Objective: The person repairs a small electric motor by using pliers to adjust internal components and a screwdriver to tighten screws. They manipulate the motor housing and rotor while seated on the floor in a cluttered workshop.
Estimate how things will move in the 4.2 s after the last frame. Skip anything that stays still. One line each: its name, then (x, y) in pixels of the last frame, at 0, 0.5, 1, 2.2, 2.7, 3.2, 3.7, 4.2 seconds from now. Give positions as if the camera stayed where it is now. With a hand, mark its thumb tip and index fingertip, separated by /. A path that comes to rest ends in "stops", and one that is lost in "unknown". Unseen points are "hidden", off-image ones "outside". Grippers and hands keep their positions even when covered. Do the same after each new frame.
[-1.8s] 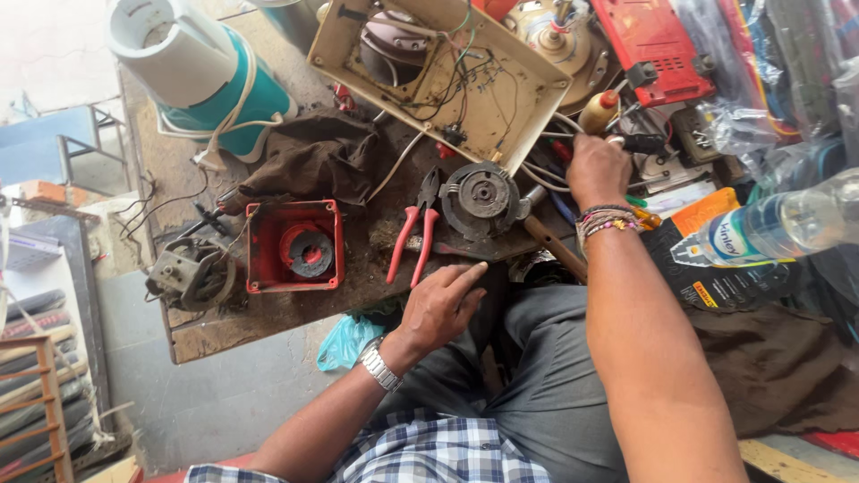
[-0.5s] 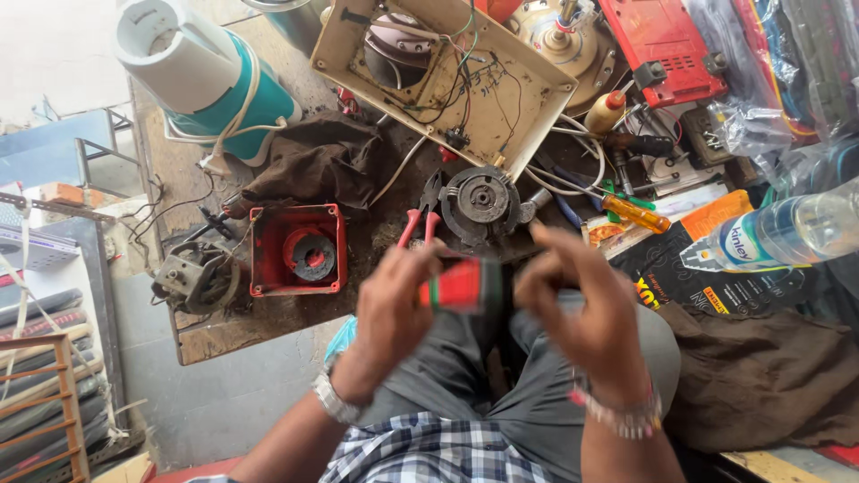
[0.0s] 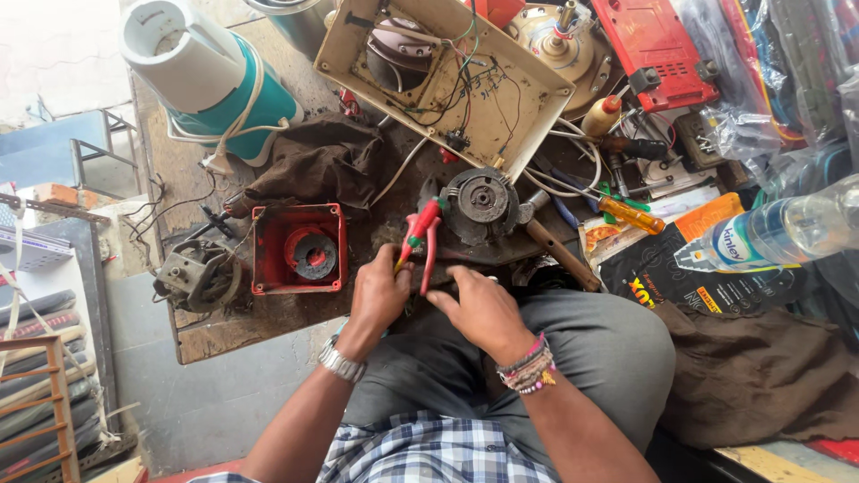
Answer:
red and green handled screwdriver: (415, 239) (426, 254) (617, 274) (609, 282) (603, 258) (609, 244) stops
red-handled pliers: (431, 231) (449, 209) (722, 217) (706, 221) (705, 226) (726, 236) (704, 232) (703, 231)
left hand: (409, 263)/(400, 250) (427, 276)/(414, 240) (632, 295)/(611, 254) (632, 321)/(587, 270) (625, 291)/(582, 249) (630, 269)/(589, 237) stops
right hand: (428, 296)/(451, 271) (433, 249)/(433, 217) (665, 245)/(713, 216) (660, 251)/(701, 217) (680, 263)/(696, 218) (652, 265)/(712, 222) (639, 261)/(691, 220) (639, 263)/(690, 219)

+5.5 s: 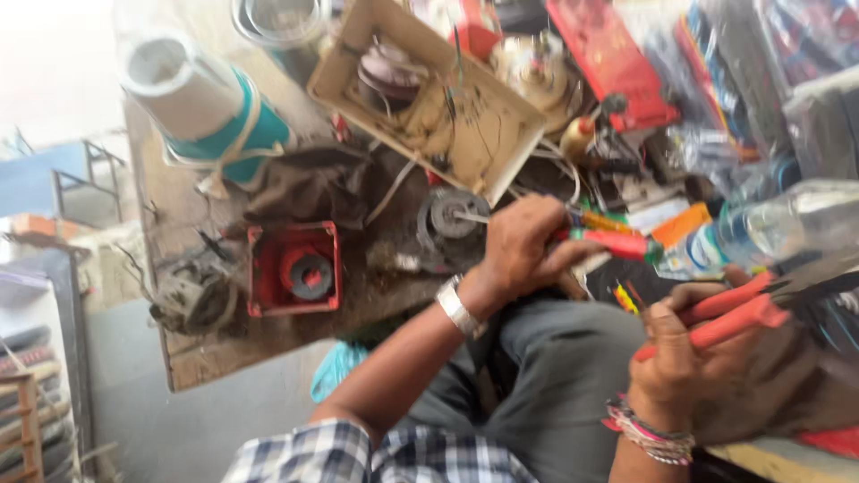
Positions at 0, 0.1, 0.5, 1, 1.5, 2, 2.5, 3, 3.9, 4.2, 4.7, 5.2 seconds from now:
red and green handled screwdriver: (580, 235) (589, 229) (580, 222) (571, 214) (570, 211) (568, 206) (567, 200) (569, 189) (403, 213) (396, 201) (410, 198) (430, 197)
red-handled pliers: (758, 301) (709, 267) (692, 254) (687, 251) (681, 250) (679, 249) (676, 249) (772, 391) (670, 222) (662, 217) stops
round grey motor end cover: (454, 220) (454, 220) (454, 220) (454, 220) (454, 220) (454, 220) (454, 220) (454, 220) (398, 196) (404, 207) (420, 211) (443, 213)
left hand: (605, 243)/(561, 222) (614, 252)/(573, 227) (607, 244)/(563, 218) (596, 235)/(553, 213) (593, 230)/(545, 212) (591, 223)/(545, 208) (592, 214)/(546, 205) (589, 200)/(549, 194) (426, 225)/(395, 197) (415, 222)/(389, 205) (435, 226)/(402, 201) (445, 233)/(422, 195)
right hand: (661, 302)/(731, 274) (637, 288)/(701, 248) (619, 280)/(688, 230) (614, 279)/(666, 236) (611, 280)/(659, 235) (611, 281)/(660, 234) (607, 281)/(657, 237) (633, 297)/(685, 251) (614, 255)/(647, 209) (605, 254)/(637, 211) stops

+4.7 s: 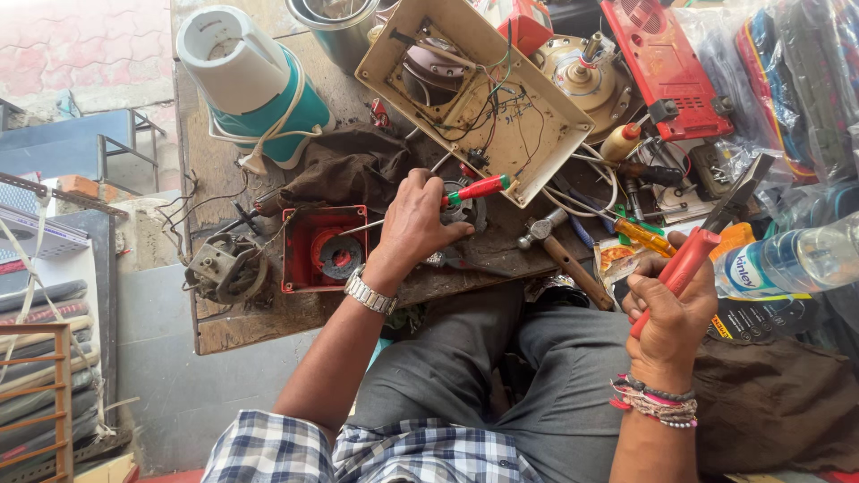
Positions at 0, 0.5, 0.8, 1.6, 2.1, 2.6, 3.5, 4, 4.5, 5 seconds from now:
red and green handled screwdriver: (446, 201) (466, 202) (472, 194) (590, 231) (586, 221) (578, 209) (580, 207) (480, 312) (382, 245) (403, 234)
red-handled pliers: (701, 244) (698, 244) (698, 245) (704, 244) (703, 243) (791, 387) (681, 270) (577, 264) (409, 239) (402, 237)
round grey motor end cover: (460, 215) (482, 218) (482, 215) (455, 194) stops
yellow-handled screwdriver: (640, 235) (640, 235) (640, 235) (640, 235) (640, 235) (640, 235) (640, 235) (640, 235) (640, 235) (617, 229)
left hand: (468, 232)/(438, 204) (477, 240)/(458, 199) (488, 230)/(468, 189) (608, 254)/(586, 227) (602, 243)/(580, 216) (595, 228)/(572, 206) (607, 234)/(579, 200) (478, 315)/(493, 314) (378, 264)/(397, 253) (400, 247)/(415, 232)
right hand: (638, 279)/(671, 235) (637, 277)/(670, 234) (638, 279)/(670, 236) (641, 275)/(673, 234) (641, 274)/(668, 246) (644, 314)/(687, 279) (612, 296)/(661, 258) (564, 310)/(590, 251) (408, 291)/(412, 247) (627, 246)/(636, 217)

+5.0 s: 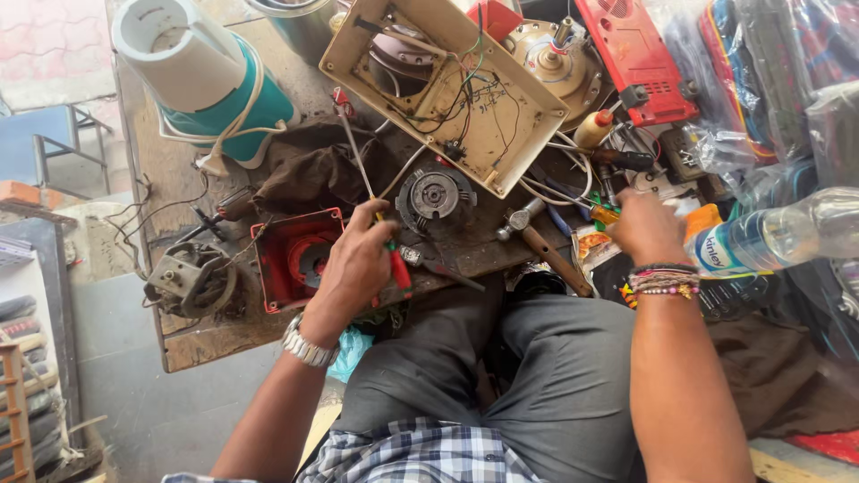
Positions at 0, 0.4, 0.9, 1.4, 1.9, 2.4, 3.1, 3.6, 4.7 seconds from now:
red and green handled screwdriver: (384, 231) (398, 215) (413, 223) (463, 241) (458, 245) (460, 256) stops
round grey motor end cover: (435, 197) (435, 197) (435, 197) (435, 197) (435, 197) (468, 189) stops
yellow-handled screwdriver: (604, 216) (613, 201) (665, 171) (665, 174) (624, 178) stops
black-handled screwdriver: (623, 158) (623, 158) (623, 158) (623, 158) (623, 158) (631, 136) hidden (414, 118) (418, 104)
left hand: (382, 244)/(397, 228) (412, 221)/(405, 203) (442, 224)/(413, 197) (475, 246)/(463, 222) (452, 231)/(443, 221) (454, 192)/(464, 203) (462, 191)/(466, 203) (463, 191)/(468, 202) (466, 190)/(462, 207)
right hand: (610, 229)/(619, 198) (609, 211)/(620, 186) (642, 167)/(706, 143) (685, 160)/(725, 160) (645, 141)/(641, 125) (640, 150)/(645, 125) (585, 135)/(560, 136) (569, 143)/(540, 149) (527, 98)/(508, 149)

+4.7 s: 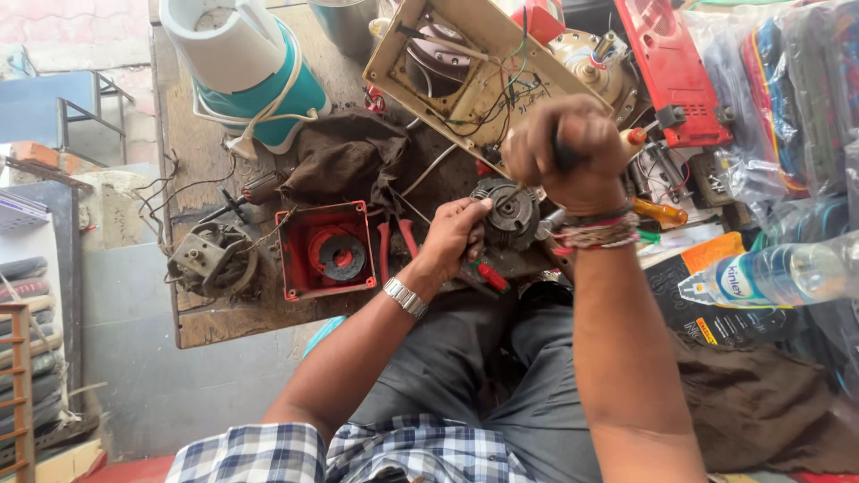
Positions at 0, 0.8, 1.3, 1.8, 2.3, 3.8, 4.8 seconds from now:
round grey motor end cover: (507, 211) (496, 214) (506, 213) (504, 205) (536, 213) (518, 214) (513, 212)
black-handled screwdriver: (564, 150) (558, 141) (539, 145) (538, 145) (568, 167) (593, 171) (560, 169)
right hand: (577, 122)/(548, 169) (558, 101)/(561, 102) (505, 128)/(522, 115) (536, 120)/(522, 122) (560, 124)/(534, 144) (614, 147)/(614, 130) (568, 152)/(557, 146)

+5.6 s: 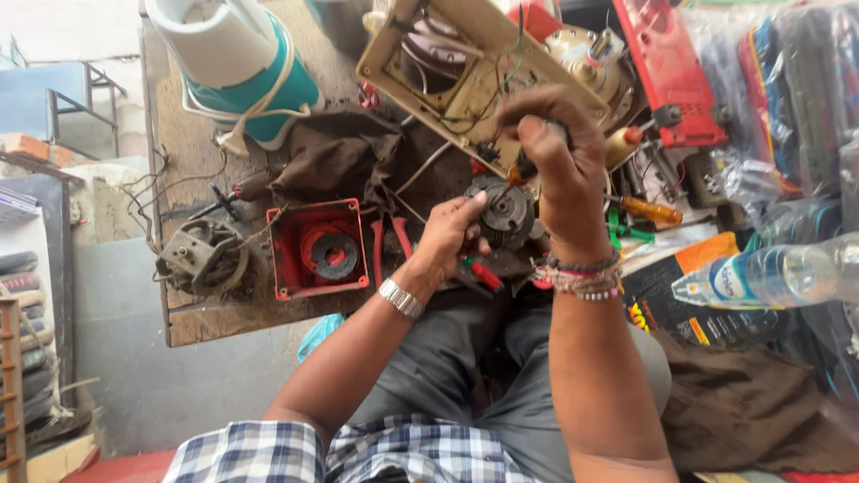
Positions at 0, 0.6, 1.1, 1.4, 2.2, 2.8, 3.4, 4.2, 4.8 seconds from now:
round grey motor end cover: (502, 211) (500, 215) (505, 219) (499, 214) (497, 213) (499, 213) (500, 216) (499, 236) (490, 213)
black-handled screwdriver: (532, 157) (536, 166) (538, 170) (555, 161) (554, 192) (587, 178) (560, 176) (518, 187) (505, 177)
right hand: (533, 128)/(514, 122) (516, 143)/(516, 147) (531, 153)/(515, 146) (548, 125)/(545, 127) (522, 212)/(574, 126) (529, 199)/(616, 149) (500, 192)/(576, 142) (512, 184)/(504, 206) (511, 150)/(498, 169)

